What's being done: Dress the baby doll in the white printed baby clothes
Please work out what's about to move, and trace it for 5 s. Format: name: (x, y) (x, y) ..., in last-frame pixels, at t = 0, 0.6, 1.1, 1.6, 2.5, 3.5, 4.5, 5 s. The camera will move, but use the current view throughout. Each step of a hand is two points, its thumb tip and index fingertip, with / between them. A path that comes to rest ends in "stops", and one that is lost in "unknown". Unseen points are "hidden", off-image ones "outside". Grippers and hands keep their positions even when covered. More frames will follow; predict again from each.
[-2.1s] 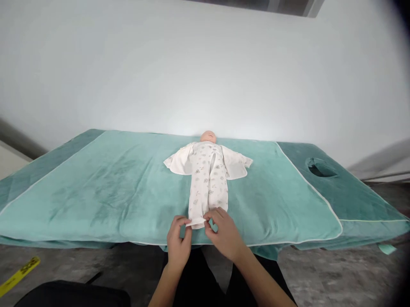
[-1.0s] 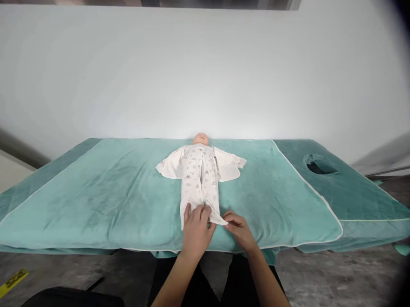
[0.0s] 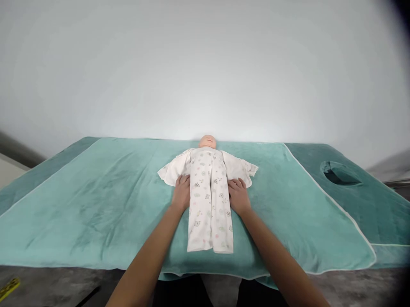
left hand: (195, 188)/(199, 183) (198, 189)/(202, 183) (194, 190)/(195, 191) (186, 198)/(188, 199) (167, 179)/(165, 178) (205, 179)/(202, 186) unknown
right hand: (226, 190)/(219, 187) (216, 193)/(212, 191) (222, 195)/(219, 194) (238, 201)/(230, 202) unknown

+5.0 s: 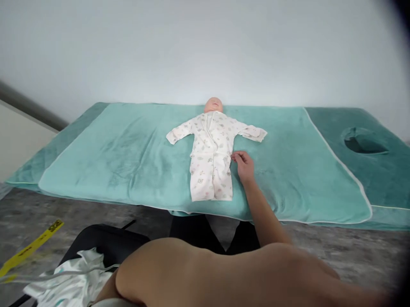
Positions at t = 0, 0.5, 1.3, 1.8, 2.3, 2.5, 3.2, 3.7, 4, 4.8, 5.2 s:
right hand: (238, 155)/(235, 156) (238, 155)/(235, 157) (209, 118)/(217, 119) (217, 109)/(217, 114) (215, 112)/(215, 115) (213, 114)/(213, 115) (212, 112)/(212, 114) (211, 114)/(210, 115) (208, 117)/(204, 117) (210, 117)/(210, 115) (211, 116)/(210, 117)

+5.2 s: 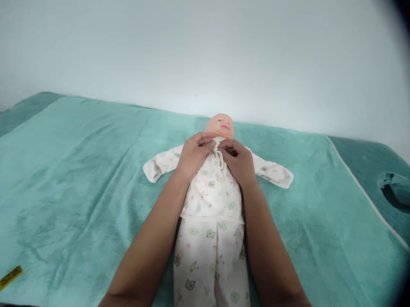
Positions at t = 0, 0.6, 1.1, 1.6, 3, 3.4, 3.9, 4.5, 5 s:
left hand: (217, 145)/(216, 138) (215, 145)/(217, 142) (213, 154)/(216, 151) (220, 162)/(219, 160) (221, 152)/(216, 161) (221, 157)/(221, 164) (218, 153)/(219, 160) (216, 168)/(216, 169) (221, 182)/(222, 179)
right hand: (222, 150)/(219, 149) (223, 150)/(220, 148) (214, 166)/(221, 161) (226, 160)/(225, 163) (223, 162)/(227, 158) (222, 163)/(227, 159) (225, 158)/(228, 156) (216, 186)/(223, 169) (219, 194)/(219, 170)

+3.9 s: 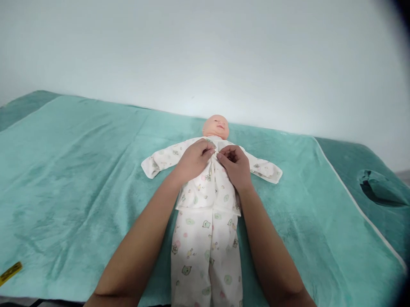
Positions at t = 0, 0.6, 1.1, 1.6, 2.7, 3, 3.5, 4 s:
left hand: (212, 150)/(214, 156) (210, 164)/(211, 165) (215, 177)/(216, 174) (202, 167)/(199, 171) (213, 175)/(209, 177) (213, 176)/(209, 178) (212, 175)/(209, 178) (216, 173)/(209, 179)
right hand: (219, 155)/(222, 153) (211, 181)/(217, 165) (214, 188)/(213, 166) (211, 178)/(218, 173) (231, 179)/(231, 179) (221, 179)/(218, 171) (224, 174)/(225, 177) (221, 178)/(223, 179)

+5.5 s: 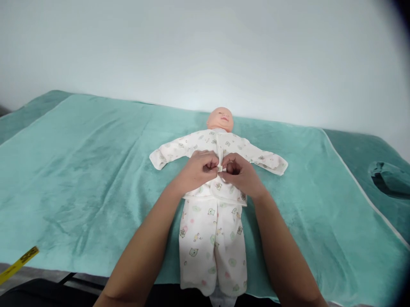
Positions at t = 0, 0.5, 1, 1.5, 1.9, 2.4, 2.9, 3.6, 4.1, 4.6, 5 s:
left hand: (215, 169)/(212, 171) (220, 168)/(216, 171) (203, 150)/(204, 147) (187, 146)/(189, 140) (159, 156)/(157, 150) (151, 156)/(150, 158) (143, 144)/(140, 144) (148, 148)/(147, 142) (191, 153)/(195, 140) (216, 157)/(217, 147) (213, 162)/(220, 148)
right hand: (220, 174)/(224, 167) (223, 167)/(223, 165) (227, 160)/(230, 157) (245, 151)/(245, 148) (270, 162)/(270, 157) (281, 160)/(278, 164) (282, 149)/(281, 153) (282, 151)/(281, 151) (275, 178)/(268, 164) (272, 176)/(266, 166) (272, 176)/(266, 166)

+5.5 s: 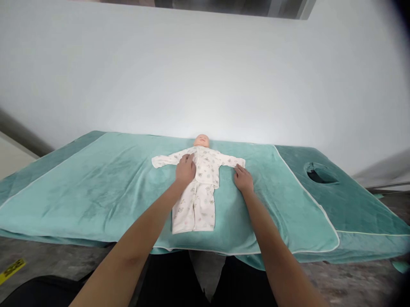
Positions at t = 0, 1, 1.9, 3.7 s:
left hand: (192, 165)/(195, 156) (174, 187)/(176, 185) (181, 228)/(184, 225) (158, 165)/(155, 158)
right hand: (237, 173)/(233, 169) (218, 190)/(217, 190) (211, 233)/(213, 236) (238, 163)/(241, 160)

